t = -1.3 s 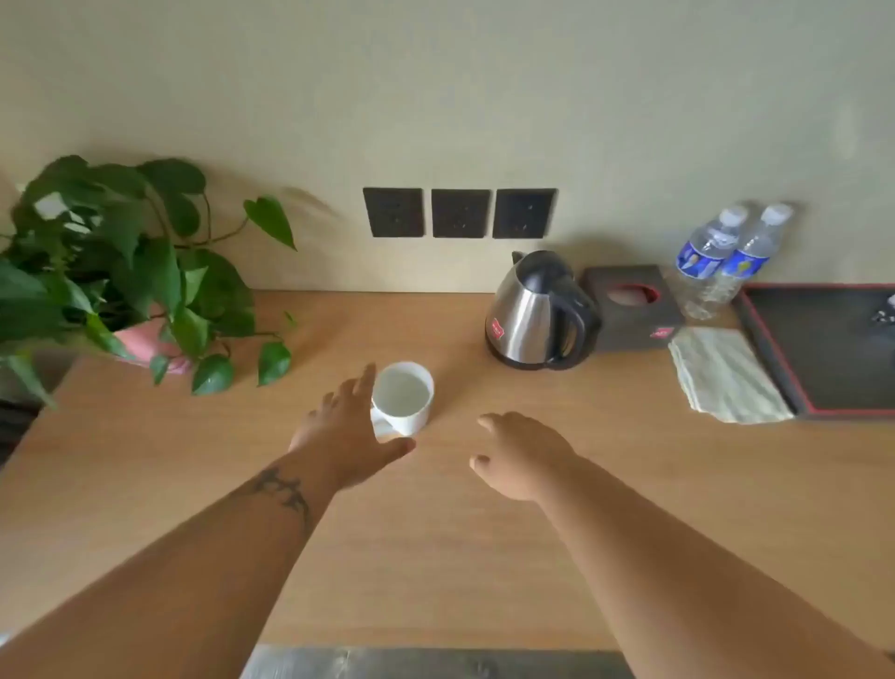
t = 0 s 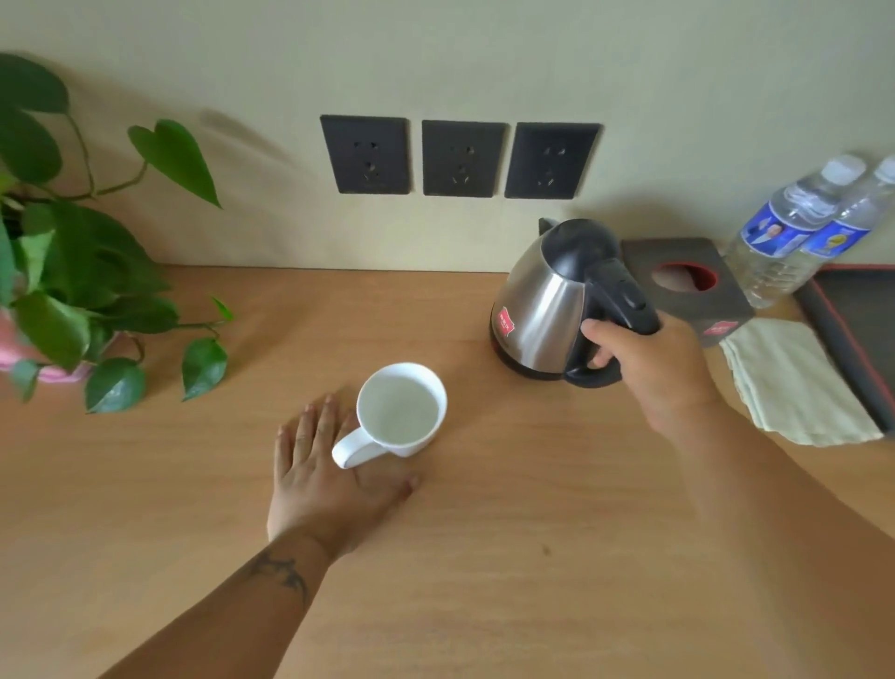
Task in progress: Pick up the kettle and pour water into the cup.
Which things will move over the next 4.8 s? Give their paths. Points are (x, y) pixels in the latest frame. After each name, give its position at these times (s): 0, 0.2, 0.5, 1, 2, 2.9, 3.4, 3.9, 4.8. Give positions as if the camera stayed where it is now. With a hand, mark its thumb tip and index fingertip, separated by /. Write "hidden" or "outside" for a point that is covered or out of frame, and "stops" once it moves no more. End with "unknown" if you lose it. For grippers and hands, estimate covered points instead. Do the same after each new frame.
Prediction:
stainless steel kettle with black handle: (559, 304) (557, 310) (569, 343) (519, 477) (504, 526) (497, 543) (490, 510) (479, 512) (455, 521)
left hand: (418, 471)/(347, 391) (417, 471)/(347, 390) (416, 472)/(345, 395) (384, 501)/(325, 415) (379, 493)/(319, 415) (374, 493)/(319, 419) (366, 482)/(319, 419) (361, 479)/(317, 417) (359, 481)/(321, 432)
right hand: (593, 329)/(602, 349) (598, 341)/(604, 355) (623, 363)/(645, 384) (614, 452)/(680, 487) (585, 464)/(626, 493) (568, 467)/(611, 476) (561, 451)/(610, 444) (546, 451)/(597, 441) (541, 447)/(601, 447)

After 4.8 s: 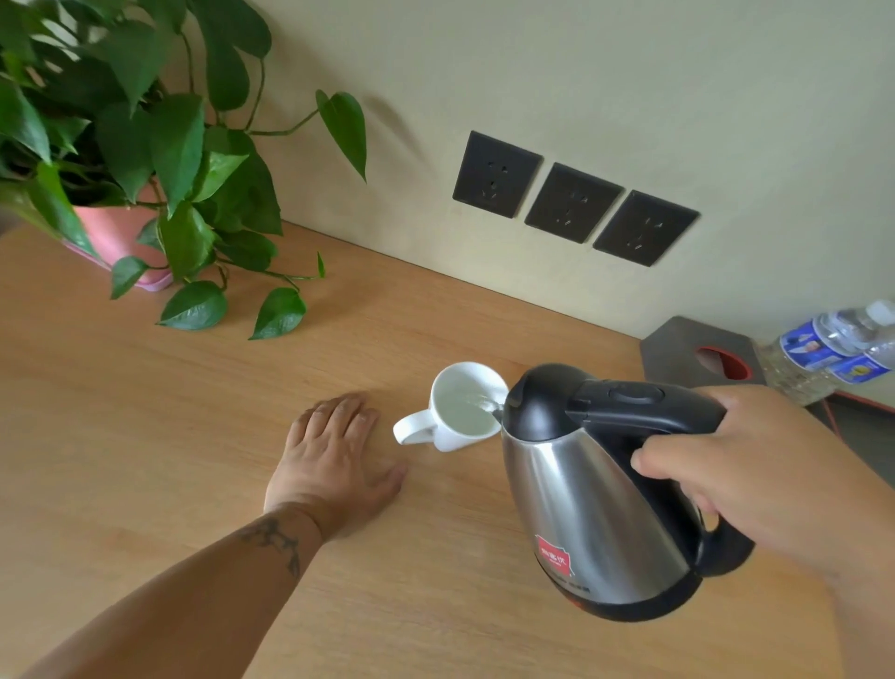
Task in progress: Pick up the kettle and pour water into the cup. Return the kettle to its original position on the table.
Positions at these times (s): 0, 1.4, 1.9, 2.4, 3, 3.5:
stainless steel kettle with black handle: (597, 494) (588, 497) (592, 462) (594, 400) (585, 360) (577, 340)
right hand: (641, 462)/(707, 472) (664, 526)/(732, 547) (648, 520)/(676, 543) (611, 440)/(616, 444) (608, 392)/(609, 399) (645, 360)/(656, 348)

